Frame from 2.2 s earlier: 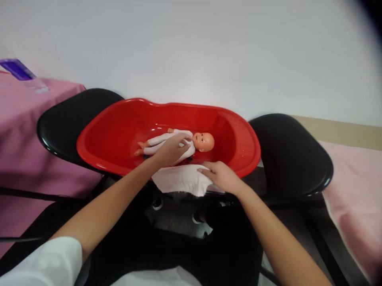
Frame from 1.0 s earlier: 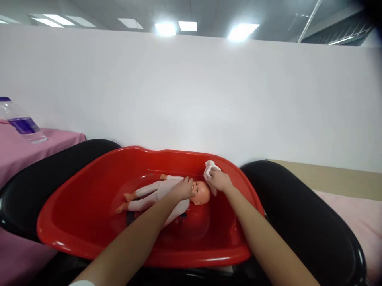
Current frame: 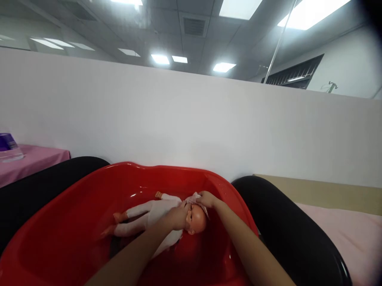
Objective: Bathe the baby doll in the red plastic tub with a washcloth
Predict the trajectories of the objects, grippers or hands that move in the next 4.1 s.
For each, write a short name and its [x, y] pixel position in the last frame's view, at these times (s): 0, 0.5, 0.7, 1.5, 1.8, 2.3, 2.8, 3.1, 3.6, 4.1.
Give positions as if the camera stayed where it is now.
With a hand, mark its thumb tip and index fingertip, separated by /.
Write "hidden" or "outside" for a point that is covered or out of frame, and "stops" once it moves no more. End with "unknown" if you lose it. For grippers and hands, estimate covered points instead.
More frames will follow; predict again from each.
pale pink washcloth: [196, 199] [192, 202] [190, 201] [194, 202] [192, 203] [193, 204] [193, 204] [197, 206] stops
right hand: [197, 200]/[196, 200] [191, 206]/[189, 206] [190, 207]/[189, 203] [193, 202]/[197, 210] [190, 203]/[193, 208] [190, 203]/[191, 207] [191, 203]/[193, 207] [195, 198]/[197, 203] [197, 223]/[191, 200] [198, 227]/[188, 200]

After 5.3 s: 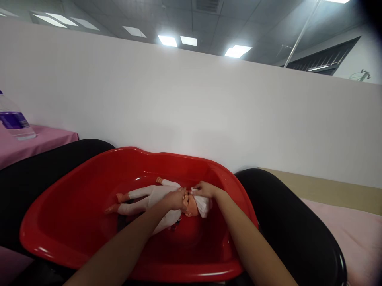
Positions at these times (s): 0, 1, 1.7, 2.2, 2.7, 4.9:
pale pink washcloth: [202, 204] [193, 203] [191, 202] [192, 202] hidden [195, 204]
right hand: [191, 196]/[194, 194] [194, 214]/[188, 187] [192, 213]/[187, 186] [197, 215]/[188, 187] unknown

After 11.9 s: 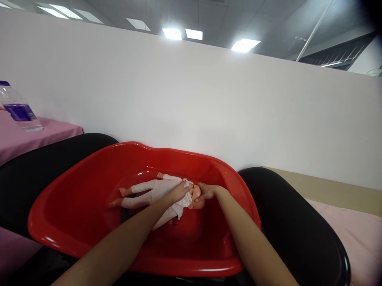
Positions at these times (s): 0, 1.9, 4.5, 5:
pale pink washcloth: [183, 199] [183, 201] hidden [176, 191]
left hand: [191, 186]/[193, 187] [184, 189]/[186, 182] unknown

